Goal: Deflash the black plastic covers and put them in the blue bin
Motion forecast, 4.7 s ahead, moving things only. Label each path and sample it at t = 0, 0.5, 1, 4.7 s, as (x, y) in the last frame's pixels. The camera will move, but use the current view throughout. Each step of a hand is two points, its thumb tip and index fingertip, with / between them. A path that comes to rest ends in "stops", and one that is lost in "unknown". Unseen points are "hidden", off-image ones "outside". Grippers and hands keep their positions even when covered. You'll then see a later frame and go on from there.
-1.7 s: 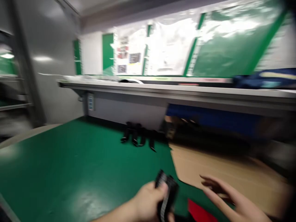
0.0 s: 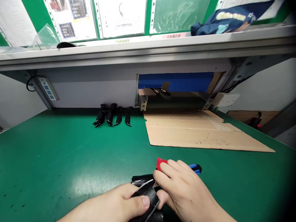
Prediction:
long black plastic covers: (146, 201) (145, 203) (140, 190) hidden
left hand: (155, 197)/(167, 209) (150, 192)/(150, 205) (143, 172)/(147, 168) (164, 185)/(154, 164)
right hand: (154, 185)/(166, 191) (176, 194)/(171, 197) (153, 186)/(160, 175) unknown

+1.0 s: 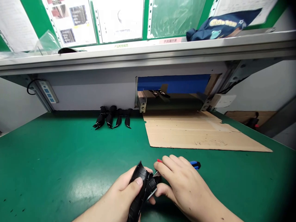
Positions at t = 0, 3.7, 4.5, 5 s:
blue utility knife: (194, 165) hidden (180, 156) (184, 161)
short curved black cover: hidden (158, 176) (132, 166) (135, 170)
left hand: (143, 173)/(146, 170) (163, 186)/(153, 165) (142, 176)/(133, 156) (146, 183)/(136, 162)

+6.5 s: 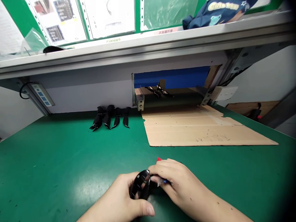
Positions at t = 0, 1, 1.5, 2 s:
blue utility knife: (164, 181) (191, 166) (189, 164) hidden
short curved black cover: (140, 185) (112, 174) (111, 174) (114, 178)
left hand: (159, 206)/(152, 189) (132, 178)/(127, 162) stops
right hand: (155, 174)/(149, 180) (150, 185)/(161, 184) (152, 194)/(156, 179) (161, 191)/(153, 179)

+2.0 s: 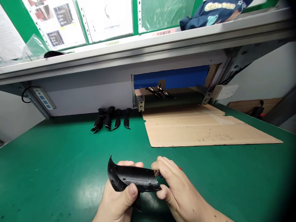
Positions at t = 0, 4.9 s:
set of black plastic covers: (122, 118) (96, 165)
left hand: (134, 179)/(129, 163) (108, 145)/(118, 140)
right hand: (163, 192)/(155, 180) (160, 173)/(153, 161)

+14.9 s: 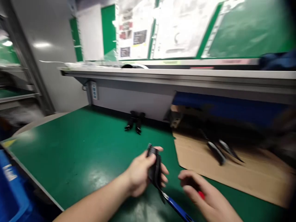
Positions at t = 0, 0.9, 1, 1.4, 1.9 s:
blue utility knife: (178, 208) (192, 198) (228, 197) (236, 205) hidden
set of black plastic covers: (155, 170) (172, 202) (176, 207) (176, 212) (172, 212)
left hand: (157, 154)/(162, 153) (183, 194)/(185, 220) (185, 198)/outside (186, 205)/outside (180, 199)/(176, 215)
right hand: (180, 194)/(179, 191) (192, 203)/(181, 189) (187, 208)/(182, 190) (186, 201)/(195, 214) (196, 205)/(198, 221)

